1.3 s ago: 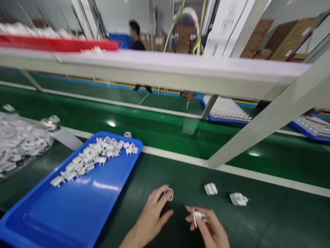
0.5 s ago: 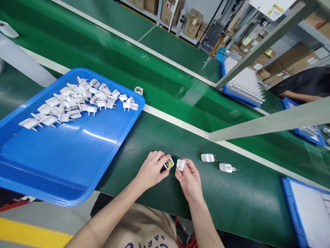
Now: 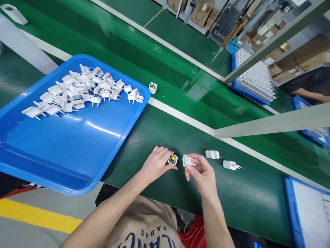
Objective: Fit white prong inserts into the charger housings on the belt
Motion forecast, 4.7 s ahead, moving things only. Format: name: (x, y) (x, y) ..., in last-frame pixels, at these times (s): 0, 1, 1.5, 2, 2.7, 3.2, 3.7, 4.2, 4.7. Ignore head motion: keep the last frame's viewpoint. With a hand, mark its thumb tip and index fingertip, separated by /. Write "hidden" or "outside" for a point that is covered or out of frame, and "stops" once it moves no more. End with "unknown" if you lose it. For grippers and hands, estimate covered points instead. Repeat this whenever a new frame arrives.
white charger housing: (172, 160) (173, 161) (176, 157) (202, 157) stops
white prong insert: (187, 161) (175, 161) (180, 158) (206, 159) stops
white charger housing: (153, 87) (153, 87) (153, 87) (153, 87) (197, 109) (162, 166) (160, 168) stops
white prong insert: hidden hidden (48, 149) (56, 149) (213, 188) (189, 178) (162, 170) (160, 171) (163, 171)
left hand: (177, 166)/(173, 158) (177, 161)/(173, 158) (174, 166)/(171, 150) (61, 148)/(63, 146) (201, 116)/(207, 111) (170, 170)/(161, 159) (160, 168)/(162, 163) (160, 169)/(163, 164) (161, 171)/(162, 166)
right hand: (187, 164)/(186, 157) (176, 160)/(173, 163) (182, 158)/(181, 161) (213, 176)/(214, 168) (213, 189)/(213, 182) (191, 180)/(190, 177) (166, 171)/(161, 167) (167, 170)/(157, 168) (166, 170)/(160, 171)

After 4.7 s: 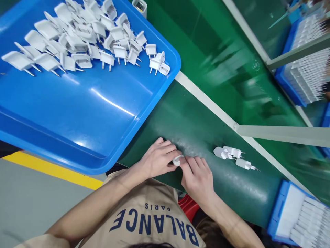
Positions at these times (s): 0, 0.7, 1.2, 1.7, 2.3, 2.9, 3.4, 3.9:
white charger housing: (177, 161) (225, 147) hidden hidden (222, 144) stops
white prong insert: (179, 161) (230, 147) hidden hidden (228, 145) stops
white charger housing: (140, 7) (140, 7) (170, 9) (195, 92) (218, 169) (198, 161) stops
white prong insert: (19, 61) (19, 61) (18, 59) (129, 130) (221, 187) (208, 165) (206, 165) (200, 164)
left hand: (178, 161)/(179, 156) (135, 174)/(140, 160) (4, 66)/(20, 69) (118, 136)/(117, 128) (198, 170)/(208, 157) (196, 160)/(191, 153) (193, 162)/(197, 156) (193, 161)/(197, 156)
right hand: (187, 163)/(178, 161) (229, 137)/(231, 144) (179, 43)/(164, 27) unknown

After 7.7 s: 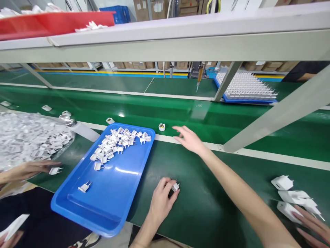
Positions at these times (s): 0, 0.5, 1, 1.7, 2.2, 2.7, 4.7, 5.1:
white charger housing: (162, 127) (181, 171) (193, 185) (193, 191) (196, 193) (199, 200) (272, 192) (272, 192)
white prong insert: (175, 187) (175, 186) (205, 195) (203, 192) (207, 195) (214, 205) (279, 192) (279, 192)
white charger housing: (110, 121) (110, 121) (110, 121) (110, 121) (110, 121) (110, 121) (110, 121) (180, 131)
white prong insert: (85, 187) (85, 187) (85, 187) (85, 187) (85, 187) hidden (121, 187) (233, 204)
left hand: (175, 188)/(177, 183) (173, 189)/(170, 185) (197, 201)/(194, 175) (200, 195)/(192, 190) (199, 193)/(191, 190) (205, 209)/(192, 191) (125, 189)/(129, 184) (184, 140)/(187, 135)
right hand: (175, 138)/(171, 130) (184, 171)/(179, 163) (204, 193)/(202, 188) (194, 190)/(194, 189) (193, 190)/(194, 191) (199, 189)/(200, 191) (221, 207)/(222, 192) (234, 200)/(220, 193)

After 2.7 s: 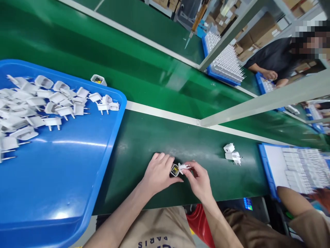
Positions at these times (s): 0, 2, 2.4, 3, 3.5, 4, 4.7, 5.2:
white charger housing: (175, 169) (224, 154) stops
white prong insert: (183, 167) (228, 154) stops
white charger housing: (98, 81) (98, 81) (158, 98) (168, 149) (177, 175) (180, 177) (179, 174) (178, 172)
white prong insert: hidden (74, 183) (197, 166) (197, 175) (183, 179) (184, 182) (182, 176) (181, 173)
left hand: (183, 177)/(172, 165) (80, 194)/(86, 182) (171, 113)/(175, 106) (176, 152)/(176, 144) (180, 175)/(176, 170) (180, 173)/(177, 169) (181, 173)/(178, 170) (182, 175)/(177, 172)
right hand: (183, 166)/(182, 166) (207, 181)/(204, 166) (215, 172)/(200, 165) (209, 178)/(209, 169) (183, 178)/(184, 175) (184, 177)/(180, 176) (181, 174)/(179, 175) (182, 174)/(178, 177)

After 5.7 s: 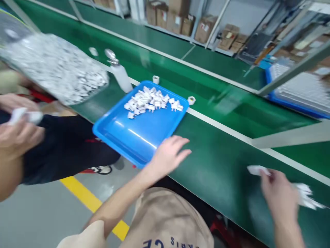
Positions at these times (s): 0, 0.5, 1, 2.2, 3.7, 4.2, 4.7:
white charger housing: (255, 170) (278, 174) stops
white prong insert: (265, 172) (286, 176) stops
white charger housing: (191, 101) (191, 101) (206, 107) (202, 172) hidden (271, 166) (271, 166)
white prong insert: (131, 115) (147, 122) hidden (207, 171) hidden (277, 169) (277, 169)
white charger housing: (156, 80) (156, 80) (156, 80) (156, 80) (156, 80) (156, 80) (196, 110)
white prong insert: hidden hidden hidden (151, 109) (142, 105) (194, 138) (277, 191)
left hand: (186, 149)/(184, 140) (161, 121)/(159, 122) (216, 115)/(218, 106) (206, 165)/(205, 165) (142, 109)/(140, 110) (231, 181)/(235, 163) (236, 111)/(232, 109)
right hand: (258, 166)/(259, 176) (245, 169)/(243, 162) unknown

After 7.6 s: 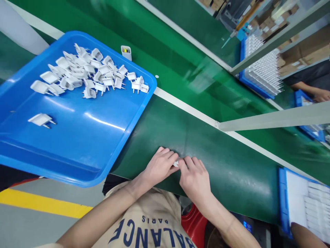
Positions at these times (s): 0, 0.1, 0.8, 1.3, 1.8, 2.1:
white charger housing: (176, 164) (176, 163) (232, 157) (240, 160) stops
white prong insert: (177, 164) (178, 163) (239, 158) (246, 162) stops
white charger housing: (126, 52) (126, 52) (126, 52) (126, 52) (190, 84) (201, 160)
white prong insert: (41, 120) (41, 120) (38, 120) (185, 159) (196, 169) (198, 172)
left hand: (181, 164)/(175, 163) (181, 164)/(175, 163) (23, 127)/(22, 123) (184, 142)/(192, 133) (184, 89)/(184, 83) (183, 156)/(190, 148)
right hand: (184, 164)/(178, 165) (184, 164)/(178, 165) (249, 162)/(247, 169) (204, 171)/(190, 160) (218, 174)/(204, 166) (214, 179)/(209, 171)

